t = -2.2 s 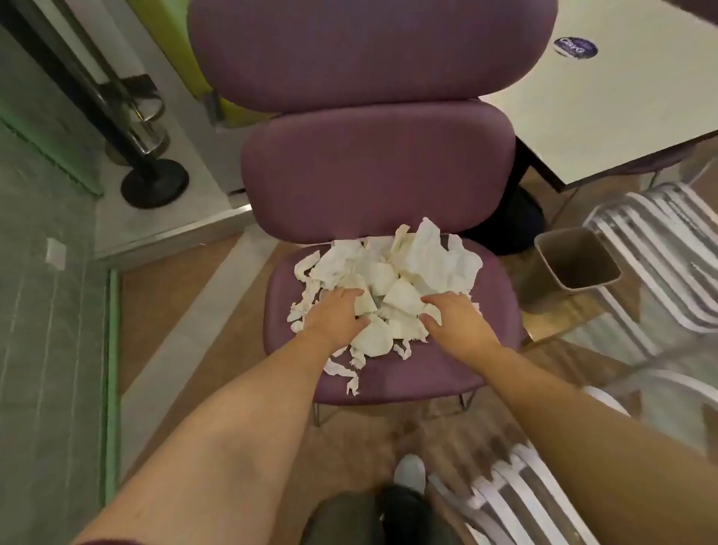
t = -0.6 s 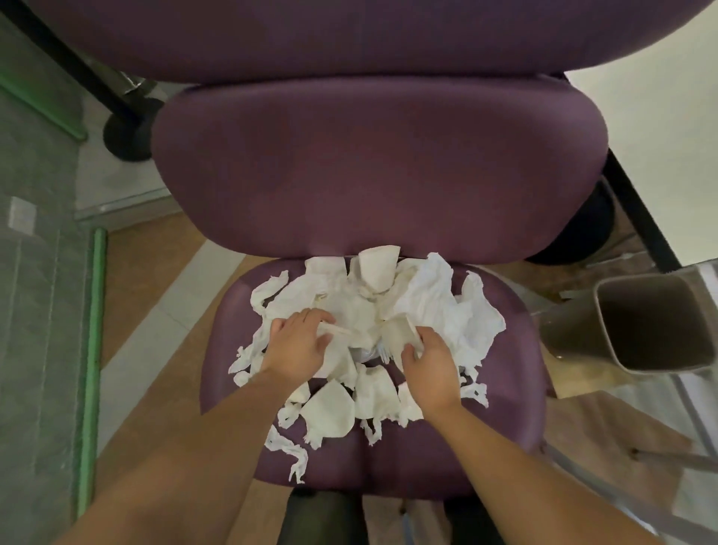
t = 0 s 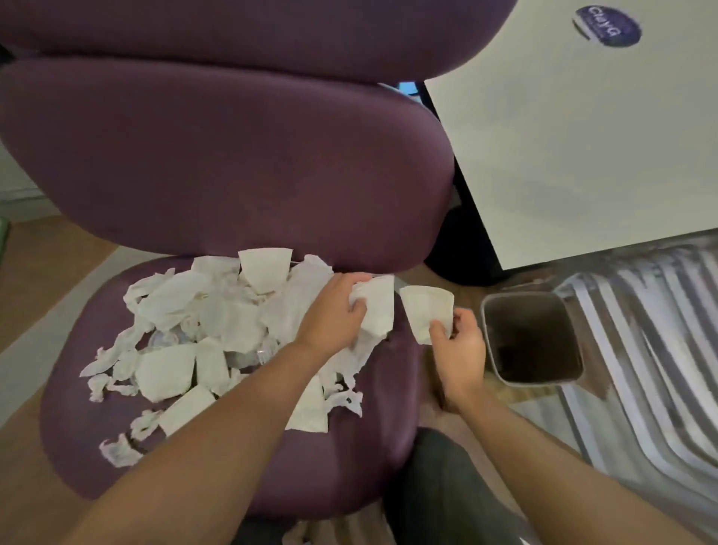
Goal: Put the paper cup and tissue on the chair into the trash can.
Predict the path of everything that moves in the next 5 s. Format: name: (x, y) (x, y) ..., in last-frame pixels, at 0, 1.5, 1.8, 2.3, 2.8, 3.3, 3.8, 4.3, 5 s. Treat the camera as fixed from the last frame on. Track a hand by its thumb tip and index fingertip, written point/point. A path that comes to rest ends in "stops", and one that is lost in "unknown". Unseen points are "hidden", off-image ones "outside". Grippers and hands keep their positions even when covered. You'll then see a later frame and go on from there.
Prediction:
small twisted tissue scrap: (346, 401) (346, 401) (332, 396) (313, 392) (284, 397) hidden hidden hidden hidden
crumpled white tissue: (357, 351) (357, 351) (357, 351) (357, 351) (357, 351) (359, 345) (330, 404) (333, 394) (333, 389)
left hand: (360, 298)/(369, 275) (368, 370)/(372, 370) (317, 408)/(309, 394) (293, 397)/(303, 389) (288, 402)/(301, 390) (303, 405)/(314, 398) (308, 384)/(323, 382) (318, 387)/(322, 377) (309, 395)/(327, 392)
right hand: (435, 321)/(442, 311) (395, 375)/(390, 365) (341, 404)/(338, 386) (319, 400)/(328, 391) (336, 399)/(330, 385) (352, 386)/(342, 373) (319, 414)/(316, 404) (329, 411)/(323, 395) (338, 390)/(334, 373)

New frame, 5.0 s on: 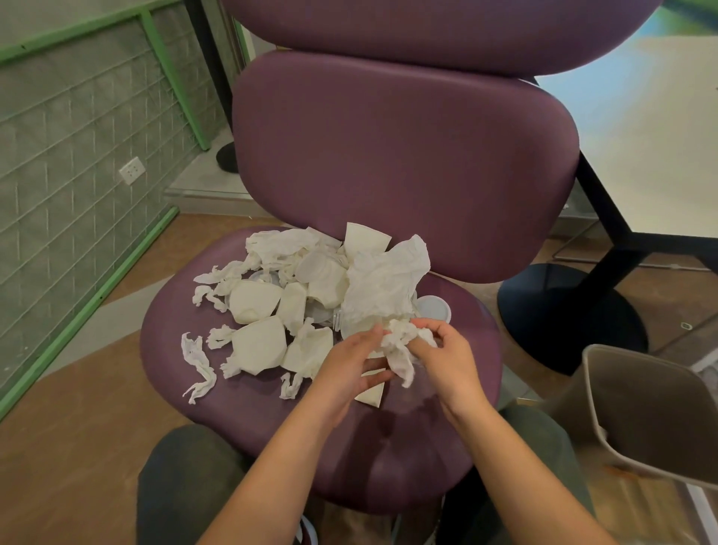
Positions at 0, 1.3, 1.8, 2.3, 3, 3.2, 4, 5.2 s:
crumpled white tissue: (402, 344) (338, 306) hidden hidden hidden hidden hidden hidden
large white tissue: (384, 283) (379, 280) (368, 306) (380, 312) (384, 320) (396, 324) (398, 294) (640, 385)
round white plastic lid: (432, 311) (432, 311) (432, 311) (432, 311) (432, 311) (432, 311) (430, 315) (674, 405)
left hand: (382, 323)/(397, 337) (347, 296)/(349, 280) (370, 296)/(368, 285) (358, 285)/(379, 303) (384, 327)/(390, 296) (402, 303)/(404, 308) (413, 292)/(395, 287) (648, 392)/(634, 378)
right hand: (409, 342)/(409, 322) (392, 301)/(386, 293) (368, 312)/(374, 305) (392, 313)/(394, 303) (396, 328)/(384, 310) (403, 315)/(412, 313) (427, 315)/(446, 299) (683, 408)/(695, 407)

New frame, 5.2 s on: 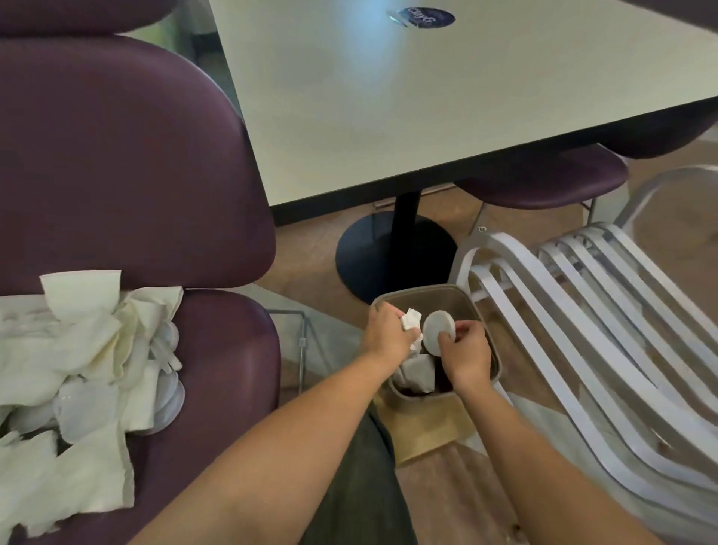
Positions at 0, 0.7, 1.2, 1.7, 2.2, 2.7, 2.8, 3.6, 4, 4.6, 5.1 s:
flattened paper cup: (95, 472) (95, 472) (95, 472) (95, 472) (77, 451) (86, 403) (113, 389) (399, 322) (407, 374) hidden hidden
flattened paper cup: (139, 396) (139, 396) (139, 396) (139, 396) (151, 389) (206, 375) (227, 365) (439, 327) hidden hidden hidden
left hand: (417, 329)/(406, 321) (304, 321)/(309, 321) (125, 427)/(128, 412) (111, 464)/(73, 427) (72, 437)/(66, 433) (66, 399)/(68, 386) (101, 395)/(97, 374) (383, 323)/(377, 324) (402, 316)/(401, 325) (205, 352)/(217, 355) (135, 444)/(110, 406)
right hand: (443, 332)/(454, 324) (326, 332)/(323, 323) (185, 413)/(178, 408) (131, 411)/(163, 392) (166, 396)/(177, 401) (236, 367)/(233, 362) (258, 360)/(253, 355) (444, 330)/(456, 327) (424, 339)/(431, 329) (253, 360)/(248, 351) (181, 395)/(174, 386)

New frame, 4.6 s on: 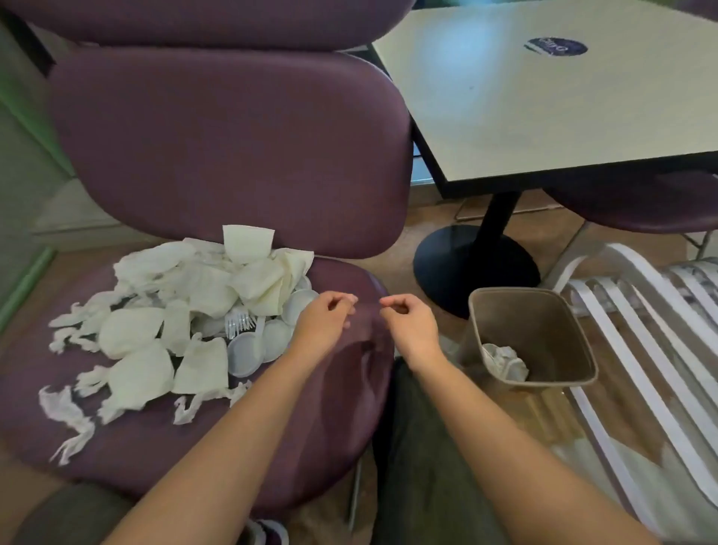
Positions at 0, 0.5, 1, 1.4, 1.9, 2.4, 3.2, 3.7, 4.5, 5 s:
round white plastic lid: (300, 306) (300, 306) (301, 307) (311, 309) (418, 295) (528, 324) hidden hidden hidden hidden
round white plastic lid: (273, 339) (273, 339) (273, 339) (266, 326) (372, 300) (492, 319) hidden hidden hidden hidden
twisted tissue scraps: (238, 392) (238, 392) (238, 392) (238, 392) (238, 392) (238, 392) (238, 392) (238, 392) (204, 401) (185, 413)
left hand: (349, 297)/(356, 302) (282, 360)/(265, 328) (276, 361)/(261, 344) (252, 326)/(245, 331) (364, 304)/(365, 272) (490, 319)/(494, 294) (421, 292)/(424, 291) (276, 362)/(274, 357) (198, 376)/(213, 383) (165, 393)/(190, 390)
right hand: (386, 310)/(381, 303) (323, 328)/(318, 320) (297, 308)/(330, 298) (322, 310)/(325, 314) (421, 300)/(437, 281) (532, 328)/(547, 313) (441, 311)/(436, 301) (310, 362)/(303, 354) (212, 390)/(215, 385) (214, 405)/(210, 397)

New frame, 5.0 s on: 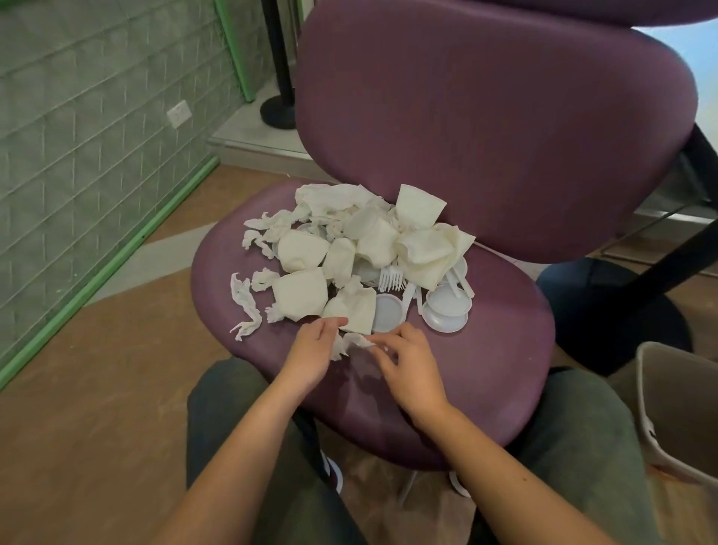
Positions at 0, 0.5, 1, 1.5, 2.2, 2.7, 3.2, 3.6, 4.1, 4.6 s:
twisted tissue scraps: (351, 342) (346, 318) (349, 308) (353, 298) (356, 287) (359, 279) (443, 296) (602, 311) outside hidden
left hand: (333, 317)/(348, 322) (337, 296)/(336, 301) (320, 270)/(325, 271) (360, 268)/(380, 287) (288, 289)/(304, 285) (350, 258)/(362, 281) (432, 272)/(455, 280) (583, 307)/(593, 304) outside/(716, 367) (662, 352)/(664, 347)
right hand: (371, 345)/(366, 336) (351, 313)/(349, 310) (362, 285)/(356, 278) (358, 296)/(360, 295) (335, 274)/(334, 269) (364, 272)/(365, 270) (427, 309)/(429, 294) (599, 316)/(597, 303) outside (672, 383)/(669, 366)

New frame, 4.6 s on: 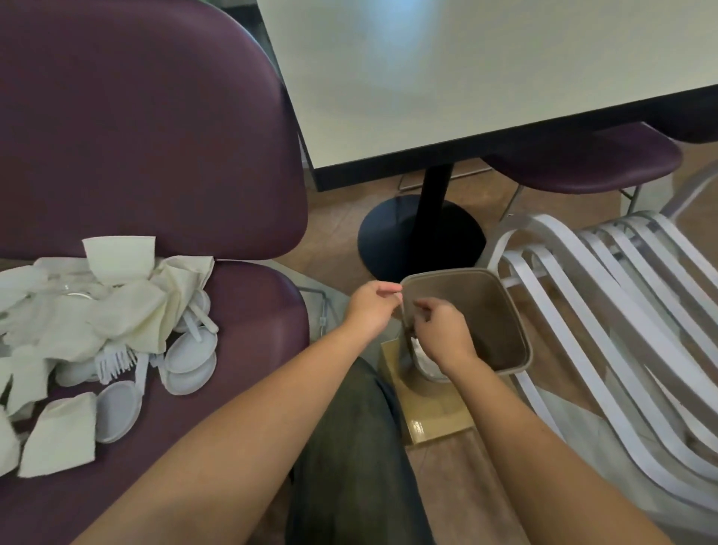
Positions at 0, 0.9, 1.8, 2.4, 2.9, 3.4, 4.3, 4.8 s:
round white plastic lid: (190, 352) (190, 352) (238, 332) (286, 318) (442, 312) hidden hidden hidden
round white plastic lid: (188, 378) (188, 378) (191, 370) (237, 348) (407, 313) hidden hidden hidden
white plastic utensil: hidden (197, 324) (197, 324) (197, 324) (197, 324) (197, 324) (197, 324) (174, 311)
left hand: (399, 293)/(401, 286) (188, 378)/(166, 353) (193, 375)/(180, 336) (239, 336)/(232, 324) (406, 312)/(408, 283) (436, 301)/(430, 283) (117, 307)/(131, 294) (61, 340)/(25, 337)
right hand: (417, 316)/(415, 298) (207, 340)/(220, 334) (250, 334)/(253, 304) (302, 313)/(310, 295) (452, 309)/(466, 301) (451, 321)/(457, 306) (196, 319)/(192, 312) (103, 315)/(160, 278)

